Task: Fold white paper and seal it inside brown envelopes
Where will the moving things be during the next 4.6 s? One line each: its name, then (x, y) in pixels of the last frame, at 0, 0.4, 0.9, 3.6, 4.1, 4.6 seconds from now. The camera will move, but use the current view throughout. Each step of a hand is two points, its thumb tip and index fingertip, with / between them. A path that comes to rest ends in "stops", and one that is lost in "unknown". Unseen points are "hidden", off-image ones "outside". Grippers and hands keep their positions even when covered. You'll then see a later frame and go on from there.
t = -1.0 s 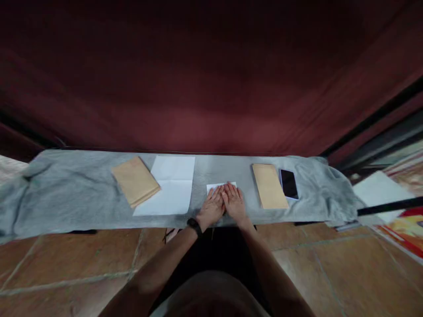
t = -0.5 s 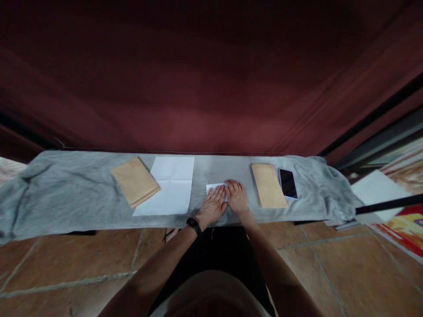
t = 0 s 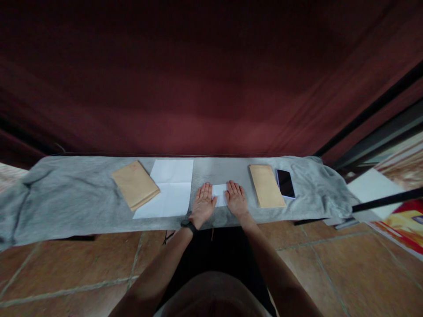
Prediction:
brown paper envelope: (135, 183) (135, 183) (135, 183) (194, 203) (202, 209) (206, 211)
left hand: (215, 198)/(211, 186) (210, 198)/(206, 187) (219, 211)/(221, 197) (213, 221)/(210, 221) (213, 225)/(214, 195) (212, 225)/(217, 199)
right hand: (227, 193)/(228, 183) (234, 197)/(235, 187) (221, 204)/(219, 194) (216, 208)/(213, 207) (226, 210)/(220, 205) (231, 209)/(229, 206)

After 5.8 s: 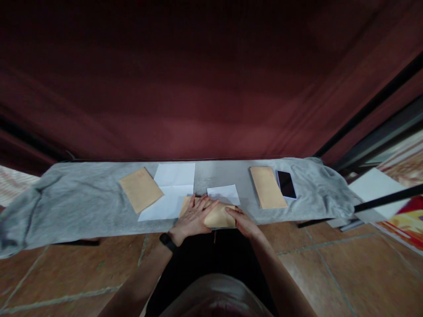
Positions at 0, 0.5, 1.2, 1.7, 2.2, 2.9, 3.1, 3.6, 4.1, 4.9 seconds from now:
small folded white paper: (223, 195) (223, 195) (230, 192) (227, 193) (237, 190) (232, 201) (230, 202) (230, 198) hidden hidden
brown paper envelope: (209, 213) (210, 212) (201, 202) (198, 204) (196, 204) (202, 206) (201, 206) (205, 208) (205, 209) (220, 191)
left hand: (211, 230)/(217, 201) (203, 226)/(207, 199) (203, 213)/(201, 189) (201, 215)/(199, 191) (202, 217)/(196, 191) (209, 220)/(207, 193) (210, 223)/(210, 194) (212, 223)/(215, 196) (210, 222)/(216, 198) (218, 207)/(210, 192)
right hand: (227, 209)/(223, 208) (231, 206)/(226, 208) (234, 202)/(240, 197) (234, 200)/(236, 201) (252, 197)/(251, 198) (236, 205)/(236, 214) (233, 204)/(231, 210) (229, 209)/(226, 212) (228, 209)/(226, 211) (232, 204)/(232, 201)

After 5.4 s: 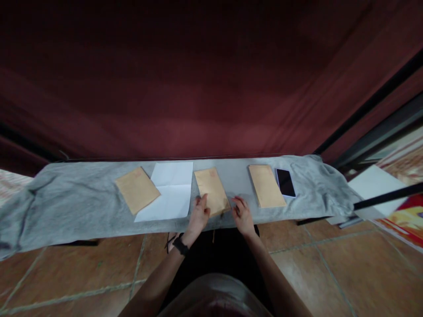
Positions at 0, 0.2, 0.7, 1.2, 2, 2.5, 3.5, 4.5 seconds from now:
left hand: (206, 209)/(207, 195) (216, 210)/(220, 198) (217, 213)/(224, 205) (219, 212)/(223, 206) (218, 182)/(219, 173) (221, 198)/(224, 189) (209, 203)/(203, 187) (223, 202)/(224, 194)
right hand: (234, 208)/(231, 201) (228, 212)/(223, 203) (228, 206)/(225, 204) (221, 216)/(220, 204) (219, 215)/(218, 202) (219, 215)/(218, 203) (217, 213)/(220, 200) (232, 208)/(227, 210)

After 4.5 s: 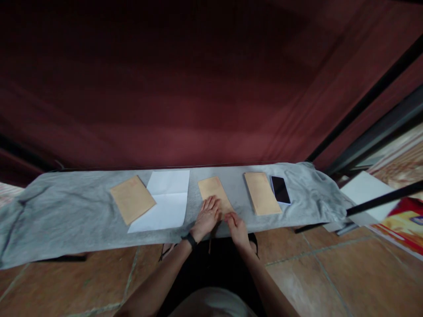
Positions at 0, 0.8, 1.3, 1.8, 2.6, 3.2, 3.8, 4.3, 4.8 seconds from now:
brown paper envelope: (215, 197) (215, 198) (215, 198) (215, 199) (216, 200) (226, 192) (260, 193) stops
creased white paper sheet: (165, 198) (165, 198) (165, 198) (165, 198) (165, 198) (165, 198) (164, 198) (198, 201) (208, 203)
left hand: (219, 210)/(220, 202) (219, 193)/(219, 186) (227, 199)/(227, 189) (231, 223)/(234, 210) (233, 238)/(234, 221) (224, 242)/(228, 226) (175, 227)/(177, 218) (212, 225)/(218, 219) (184, 231)/(193, 215)
right hand: (228, 216)/(223, 218) (225, 219)/(217, 213) (225, 224)/(220, 214) (235, 215)/(233, 208) (231, 208)/(230, 207) (240, 206)/(237, 207) (275, 203)/(276, 201) (228, 217)/(220, 205) (235, 222)/(223, 213)

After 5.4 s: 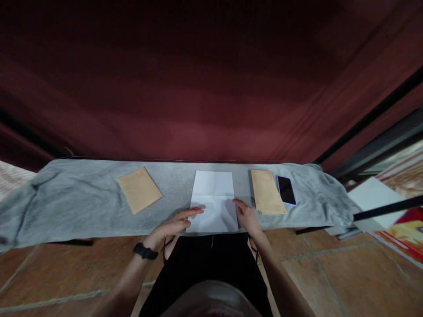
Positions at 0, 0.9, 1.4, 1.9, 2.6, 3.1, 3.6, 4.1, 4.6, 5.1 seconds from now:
creased white paper sheet: (213, 199) (214, 199) (213, 199) (215, 182) (214, 199) stops
left hand: (190, 221)/(203, 209) (199, 199)/(195, 189) (202, 192)/(199, 194) (199, 180)/(194, 184) (193, 208)/(192, 206) (217, 205)/(220, 193) (212, 202)/(214, 191) unknown
right hand: (238, 208)/(229, 201) (230, 201)/(233, 191) (234, 194)/(234, 191) (240, 184)/(242, 187) (236, 206)/(235, 201) (219, 199)/(216, 192) (216, 202)/(215, 192) (226, 203)/(229, 192) (219, 203)/(219, 193) (215, 204)/(215, 193)

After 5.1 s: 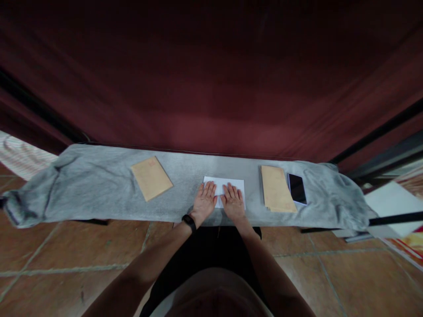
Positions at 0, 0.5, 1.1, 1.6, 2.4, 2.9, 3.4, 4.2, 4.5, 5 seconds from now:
left hand: (216, 197)/(216, 186) (218, 200)/(222, 188) (227, 198)/(227, 188) (214, 186)/(212, 177) (212, 187)/(211, 183) (203, 193)/(199, 196) (213, 204)/(209, 208) (233, 199)/(233, 188) (227, 191)/(226, 181) (220, 189)/(216, 178)
right hand: (223, 197)/(224, 186) (225, 197)/(227, 187) (233, 200)/(235, 189) (237, 202)/(240, 191) (239, 204)/(241, 194) (243, 202)/(241, 190) (233, 203)/(230, 194) stops

